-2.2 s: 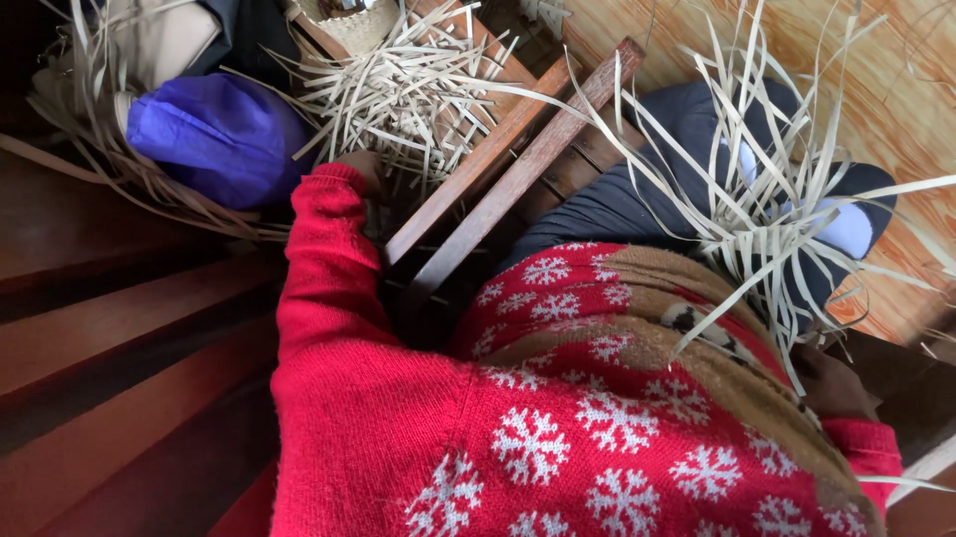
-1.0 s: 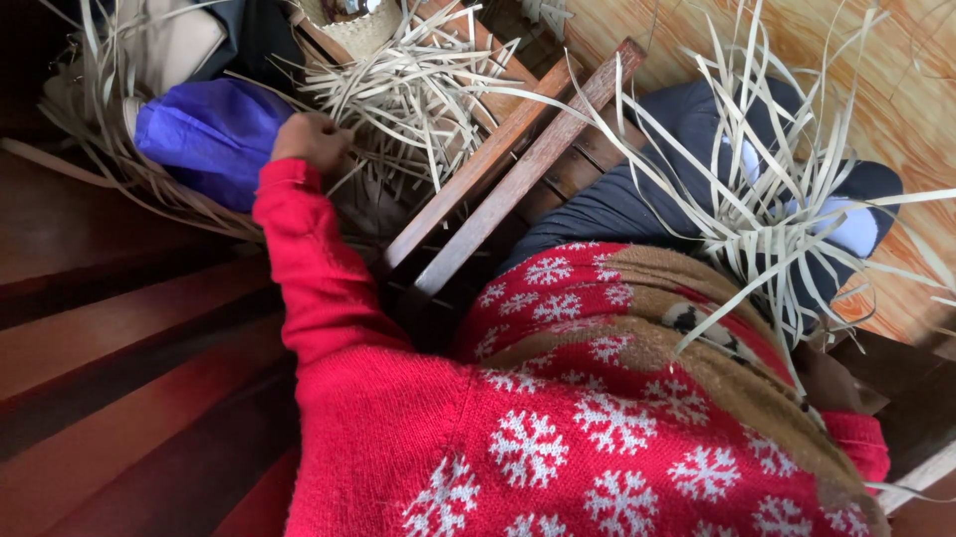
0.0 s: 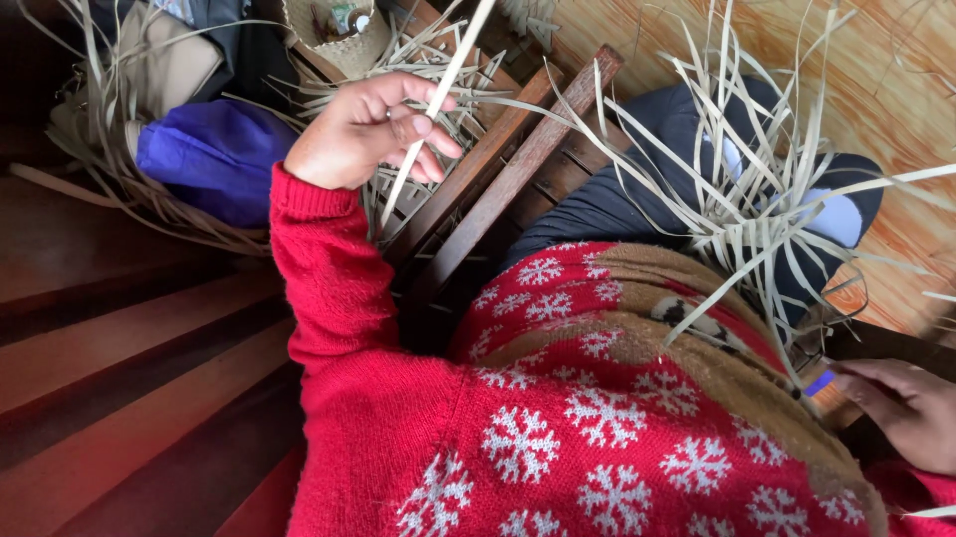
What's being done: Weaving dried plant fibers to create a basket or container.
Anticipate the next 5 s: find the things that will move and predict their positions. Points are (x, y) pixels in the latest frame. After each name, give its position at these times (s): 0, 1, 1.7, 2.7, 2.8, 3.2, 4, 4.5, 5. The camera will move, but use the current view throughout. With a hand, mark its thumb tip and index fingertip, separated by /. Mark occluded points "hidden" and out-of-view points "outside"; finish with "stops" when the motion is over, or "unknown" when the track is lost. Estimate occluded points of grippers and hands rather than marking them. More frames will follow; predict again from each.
short dried fiber strip: (436, 107) (628, 179) (606, 226) (688, 188) (690, 189) (704, 197) (727, 186) (778, 161) (842, 127)
long dried fiber strip: hidden hidden hidden hidden hidden (350, 174) (381, 78) (800, 77) (700, 95)
thin dried fiber strip: hidden hidden hidden hidden hidden hidden (327, 212) (681, 226) (828, 186)
left hand: (430, 123)/(452, 109) (599, 180)/(603, 176) (513, 151)/(509, 153) (370, 187)/(364, 179) (369, 185)/(365, 177) (312, 174)/(311, 174) (437, 55)/(441, 52) (688, 166)/(695, 152) (650, 153)/(651, 148)
right hand: (846, 380)/(831, 364) (773, 275)/(747, 286) (711, 332)/(704, 317) (728, 318)/(719, 305) (727, 317)/(717, 303) (727, 314)/(723, 274) (746, 301)/(754, 245) (708, 252)/(713, 209) (717, 210)/(710, 200)

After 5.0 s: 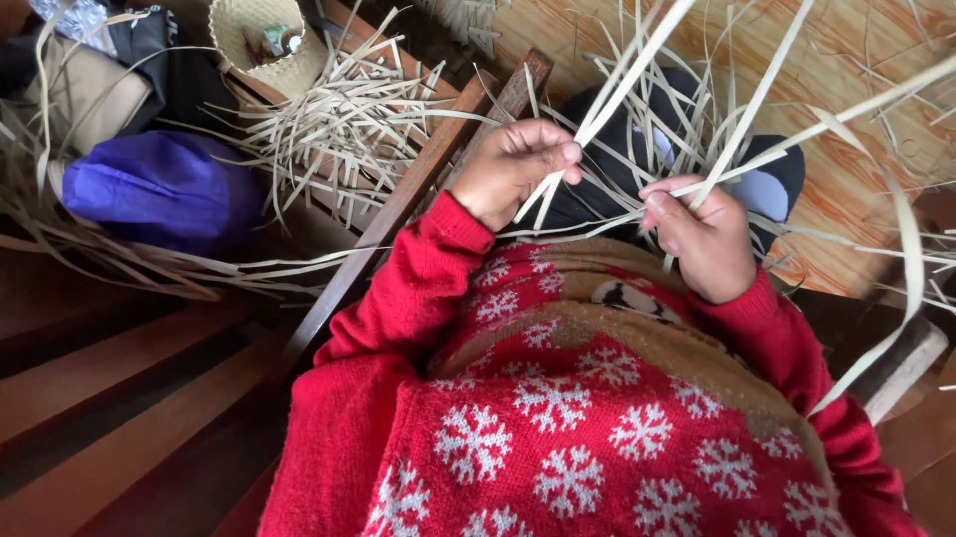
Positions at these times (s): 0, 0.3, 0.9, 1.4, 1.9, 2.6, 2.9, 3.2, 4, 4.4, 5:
short dried fiber strip: (751, 112) (679, 142) (698, 126) (726, 109) (762, 130) (943, 241) (841, 289) (784, 315) (749, 225) (781, 254) (806, 150)
long dried fiber strip: (620, 92) (634, 86) (696, 202) (709, 192) (670, 134) (770, 10) (750, 23) (770, 93) (792, 182) (911, 203) (898, 136)
thin dried fiber strip: (747, 167) (761, 157) (786, 149) (812, 139) (869, 131) outside (909, 354) (834, 353) (835, 342) (874, 337) hidden
left hand: (582, 151)/(582, 146) (592, 154)/(589, 153) (601, 216)/(604, 206) (354, 91)/(326, 49) (591, 168)/(621, 157) (753, 46)/(764, 46) (752, 10)/(766, 52) (749, 110)/(766, 132) (767, 251)/(768, 232) (775, 266)/(809, 271) (757, 223)/(794, 222)
right hand: (653, 199)/(646, 191) (633, 204)/(631, 191) (643, 201)/(647, 150) (649, 181)/(626, 186) (719, 210)/(712, 207) (905, 358)/(901, 349) (807, 356)/(810, 361) (772, 353)/(776, 352) (770, 332)/(777, 320) (802, 334)/(795, 333) (767, 332)/(773, 332)

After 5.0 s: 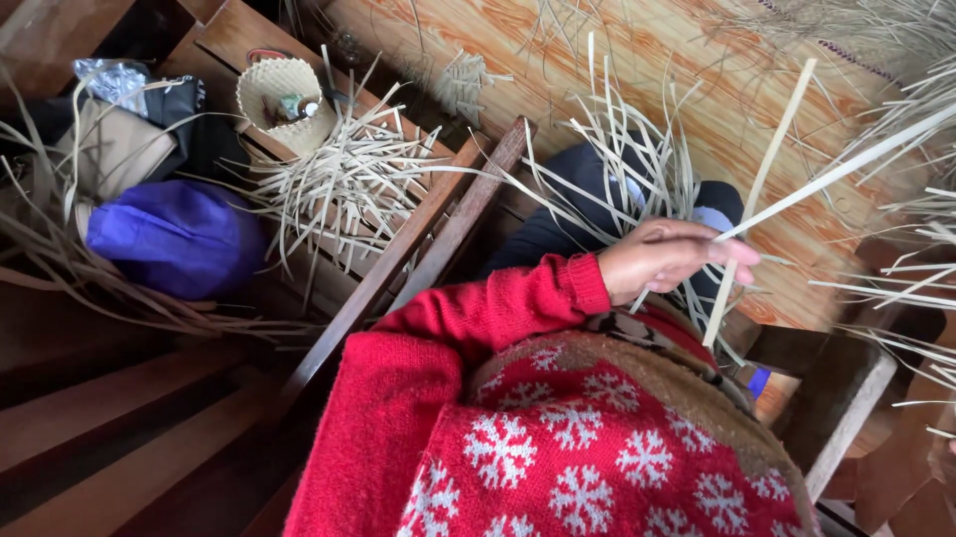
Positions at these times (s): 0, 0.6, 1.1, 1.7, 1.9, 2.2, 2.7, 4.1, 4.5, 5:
short dried fiber strip: (754, 194) (747, 157) (739, 145) (706, 153) (722, 168) (758, 188) (762, 205) (787, 229) (702, 164) (762, 220)
long dried fiber strip: (822, 182) (792, 150) (751, 115) (848, 136) (836, 151) (844, 193) outside (859, 253) (923, 272) (792, 265)
left hand: (723, 254)/(752, 253) (716, 240)/(727, 240) (697, 230)/(707, 222) (707, 222)/(715, 231) (713, 233)/(726, 240) (717, 261)/(728, 258) (716, 275)/(727, 280) (698, 270)/(695, 288) (669, 213)/(667, 244) (690, 256)/(683, 286)
right hand: (745, 370)/(750, 371) (761, 360)/(767, 364) (737, 354)/(743, 356) (774, 343)/(781, 335) (821, 317)/(818, 312) (750, 257)/(753, 242) (821, 234)/(811, 234) (892, 239)/(876, 257) (931, 253)/(927, 251) (811, 197)/(803, 202)

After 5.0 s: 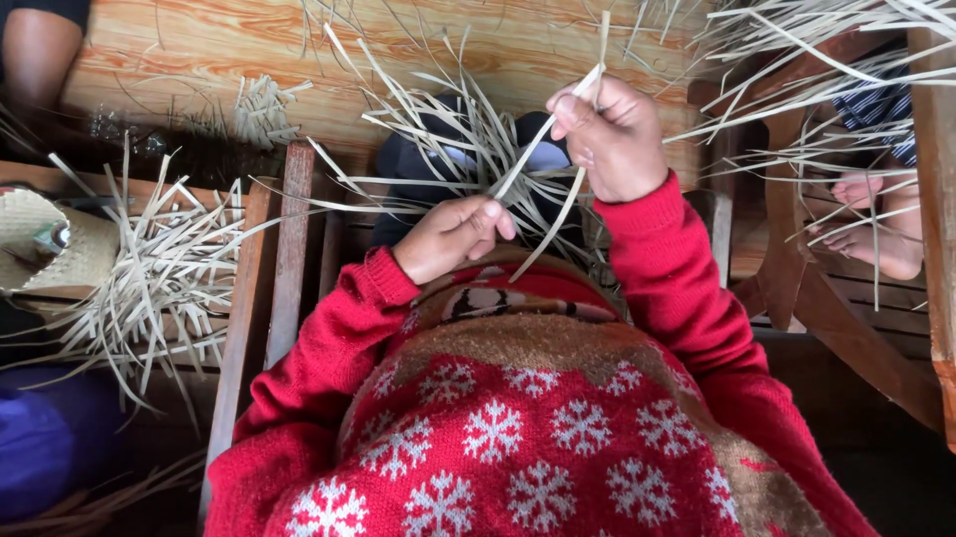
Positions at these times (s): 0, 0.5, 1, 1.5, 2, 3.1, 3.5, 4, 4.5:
long dried fiber strip: (580, 172) (576, 185) (563, 231) (635, 229) (522, 221) (557, 215) (545, 218) (441, 218) (542, 243)
left hand: (492, 206)/(508, 233) (522, 180)/(536, 195) (514, 191)/(513, 197) (354, 174)/(344, 142) (520, 230)/(517, 230) (489, 192)/(494, 187) (510, 213)/(511, 206) (304, 213)/(306, 196) (521, 222)/(513, 231)
right hand: (560, 103)/(559, 110) (533, 172)/(530, 154) (518, 183)/(526, 179) (679, 161)/(687, 165) (534, 215)/(535, 206) (620, 202)/(621, 207) (564, 215)/(567, 229) (552, 236)/(560, 245) (557, 233)/(556, 242)

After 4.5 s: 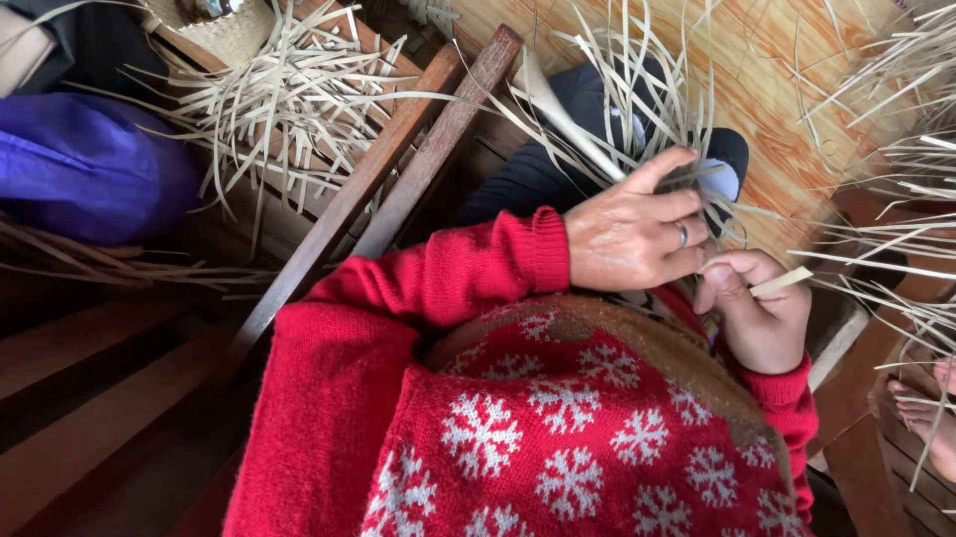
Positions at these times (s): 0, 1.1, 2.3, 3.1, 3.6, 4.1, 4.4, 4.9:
long dried fiber strip: (702, 268) (601, 262) (654, 169) (592, 208) hidden hidden hidden hidden
left hand: (710, 239)/(689, 243) (625, 188)/(609, 192) (633, 227)/(657, 212) (648, 177)/(643, 178) (644, 173)/(633, 180) (639, 172)/(642, 182) stops
right hand: (716, 266)/(704, 273) (663, 292)/(661, 289) (680, 276)/(677, 275) (680, 170)/(686, 171) (760, 154)/(739, 141) (690, 189)/(684, 183) (668, 177)/(674, 176) (661, 176)/(668, 178)

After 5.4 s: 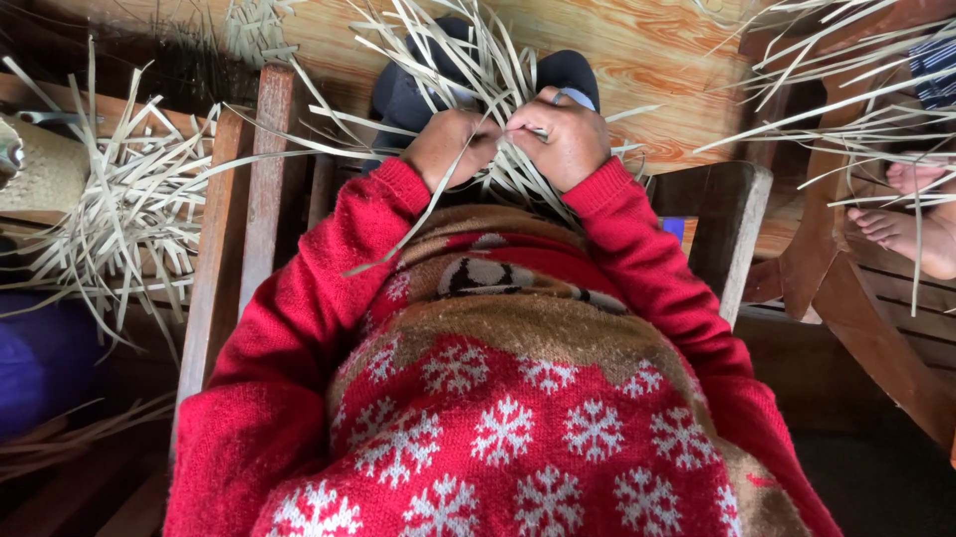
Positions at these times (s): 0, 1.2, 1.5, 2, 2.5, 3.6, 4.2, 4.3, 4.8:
partly woven fiber basket: (500, 139) (517, 137) (510, 136) (513, 138) (521, 127) (526, 129) (500, 135) stops
left hand: (500, 145)/(507, 146) (491, 140)/(487, 148) (485, 143)/(488, 153) (486, 125)/(504, 128) (509, 128)/(517, 120) (522, 130)/(521, 118) (512, 135)/(513, 126) stops
right hand: (513, 127)/(515, 134) (548, 111)/(542, 96) (527, 125)/(532, 109) (533, 121)/(527, 114) (535, 117)/(531, 110) (548, 94)/(547, 103) (500, 121)/(501, 112) (502, 125)/(509, 122) (503, 165)/(506, 157)

